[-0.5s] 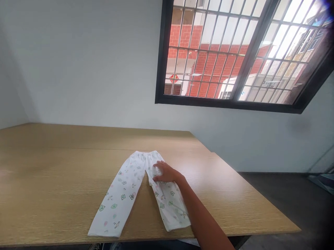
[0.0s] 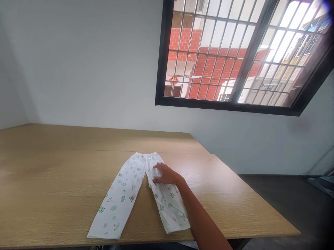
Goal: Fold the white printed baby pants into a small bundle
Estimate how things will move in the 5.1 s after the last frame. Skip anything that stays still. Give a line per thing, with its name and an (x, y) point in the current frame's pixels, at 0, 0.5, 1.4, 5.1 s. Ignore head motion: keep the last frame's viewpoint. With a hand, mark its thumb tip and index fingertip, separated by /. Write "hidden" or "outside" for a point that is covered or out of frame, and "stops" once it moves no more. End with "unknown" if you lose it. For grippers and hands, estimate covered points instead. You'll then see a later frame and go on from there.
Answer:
white printed baby pants: (144, 175) (145, 174) (145, 179) (137, 184)
right hand: (153, 182)/(153, 168) (159, 169)/(160, 165) (163, 167)/(163, 163) (150, 168)/(156, 167)

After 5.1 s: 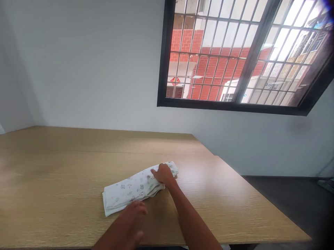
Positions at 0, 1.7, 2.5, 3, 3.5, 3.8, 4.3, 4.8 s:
white printed baby pants: (140, 187) (147, 169) (141, 172) (143, 172) (143, 172) (144, 169) (145, 170) (145, 172)
right hand: (152, 170)/(158, 169) (167, 150)/(163, 146) (147, 184)/(144, 181) (153, 183)/(152, 178) (152, 183)/(151, 178) (155, 180)/(154, 176) (161, 178)/(161, 174) (148, 166)/(151, 165)

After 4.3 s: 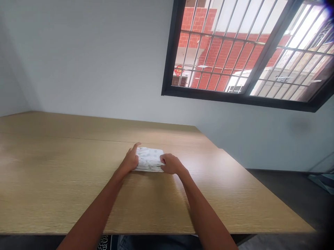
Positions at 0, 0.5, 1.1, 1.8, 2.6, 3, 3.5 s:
white printed baby pants: (149, 160) (149, 162) (151, 161) (157, 163) (147, 167) stops
left hand: (135, 156)/(140, 144) (143, 154)/(147, 149) (148, 162)/(141, 152) (147, 156)/(148, 163) (146, 154)/(146, 156) (146, 158)/(145, 156) (146, 165)/(143, 161)
right hand: (165, 168)/(165, 164) (153, 156)/(155, 155) (152, 162)/(163, 154) (166, 156)/(167, 150) (148, 162)/(151, 153) (141, 169)/(146, 154) (137, 174)/(149, 155)

